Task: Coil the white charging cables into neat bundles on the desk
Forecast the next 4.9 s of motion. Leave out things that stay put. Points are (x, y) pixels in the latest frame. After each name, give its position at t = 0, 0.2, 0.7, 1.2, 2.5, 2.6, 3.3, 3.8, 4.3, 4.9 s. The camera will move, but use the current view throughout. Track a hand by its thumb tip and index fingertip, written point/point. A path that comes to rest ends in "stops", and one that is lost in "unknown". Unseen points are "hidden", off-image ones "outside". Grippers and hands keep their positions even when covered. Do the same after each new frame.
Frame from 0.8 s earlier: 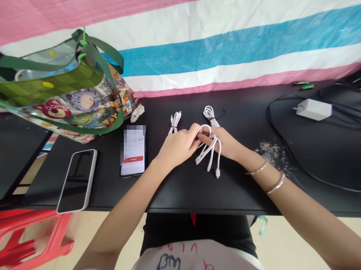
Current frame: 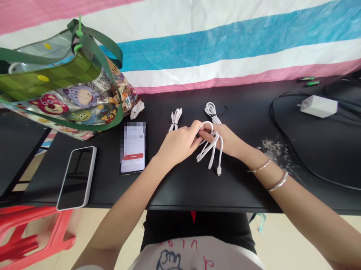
left hand: (197, 138)/(197, 130) (197, 138)/(197, 130) (197, 138)/(197, 131) (197, 138)/(197, 131) (198, 139)/(197, 131) (198, 139)/(197, 131) (198, 139)/(197, 131) (197, 138)/(197, 130) (203, 134)/(203, 130) (212, 139)/(209, 130)

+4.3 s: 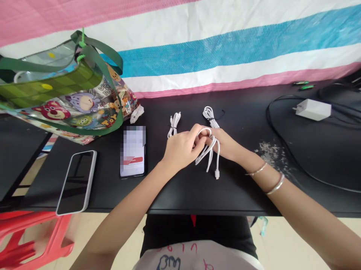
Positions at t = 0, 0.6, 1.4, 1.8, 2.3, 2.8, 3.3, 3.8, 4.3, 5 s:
white charging cable: (208, 149) (210, 148) (205, 141) (207, 135) (204, 135) (208, 138) (209, 139) (210, 140) (211, 138) (190, 124)
left hand: (201, 138)/(201, 134) (210, 143)/(207, 134) (208, 135)/(205, 129) (208, 143)/(208, 130) (207, 136)/(203, 130) (210, 139)/(204, 132) (213, 141)/(209, 141) (226, 147)/(219, 150) (222, 152)/(221, 144) (203, 126)/(200, 129)
right hand: (199, 138)/(202, 143) (200, 139)/(204, 141) (203, 130)/(201, 132) (207, 133)/(201, 127) (210, 130)/(194, 124) (215, 131)/(209, 133) (215, 131)/(208, 140) (212, 130)/(207, 135) (213, 127)/(210, 125) (225, 116)/(218, 115)

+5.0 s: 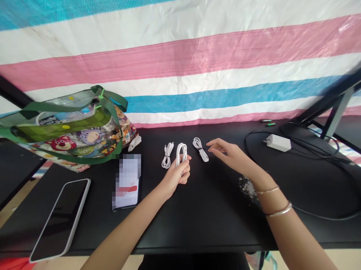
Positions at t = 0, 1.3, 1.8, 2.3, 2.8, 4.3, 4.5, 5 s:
white charging cable: (182, 156) (157, 148) (172, 150) (172, 150) (182, 155) (189, 161) stops
left hand: (192, 159)/(190, 161) (169, 143)/(167, 148) (186, 151)/(182, 154) (186, 150)/(182, 156) (192, 156)/(191, 164) (200, 162)/(197, 172) stops
right hand: (210, 150)/(205, 148) (212, 148)/(206, 148) (207, 151)/(207, 152) (208, 149)/(209, 153) (199, 155)/(201, 160) (191, 162)/(197, 160) (191, 160)/(197, 159) (192, 163)/(189, 159)

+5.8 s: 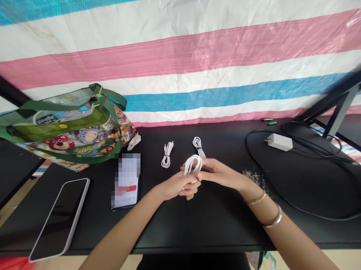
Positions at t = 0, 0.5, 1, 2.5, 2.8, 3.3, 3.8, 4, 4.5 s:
white charging cable: (193, 167) (192, 167) (196, 173) (205, 178) (206, 178) (205, 179) (203, 176) (203, 177) (200, 172)
left hand: (204, 178)/(194, 182) (200, 180)/(196, 184) (209, 183)/(200, 191) (214, 189)/(208, 199) (209, 188)/(210, 198) (201, 180)/(211, 196) (203, 179)/(199, 196) (204, 180)/(199, 196) (204, 176)/(198, 191)
right hand: (195, 176)/(181, 175) (194, 180)/(180, 175) (194, 184)/(182, 177) (204, 192)/(199, 192) (206, 189)/(195, 190) (204, 187)/(193, 186) (207, 190)/(190, 183) (206, 189)/(189, 183) (205, 176)/(188, 174)

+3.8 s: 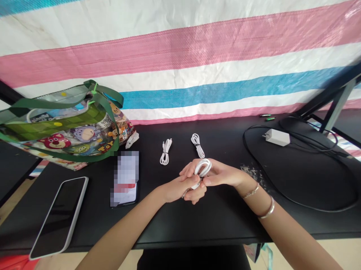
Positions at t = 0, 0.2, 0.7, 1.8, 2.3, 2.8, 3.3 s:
white charging cable: (201, 172) (201, 172) (198, 168) (197, 166) (196, 164) (195, 164) (194, 149)
black twist tie: hidden hidden hidden hidden (195, 167) (195, 164) (194, 150)
left hand: (200, 174)/(197, 192) (202, 175)/(197, 191) (202, 171)/(196, 187) (207, 169)/(199, 183) (206, 170)/(204, 175) (199, 170)/(200, 173) (201, 182)/(204, 179)
right hand: (205, 185)/(188, 179) (204, 185)/(187, 179) (203, 171)/(186, 170) (197, 150)/(194, 162) (196, 148)/(190, 159) (196, 148)/(196, 157) (191, 130)/(194, 137)

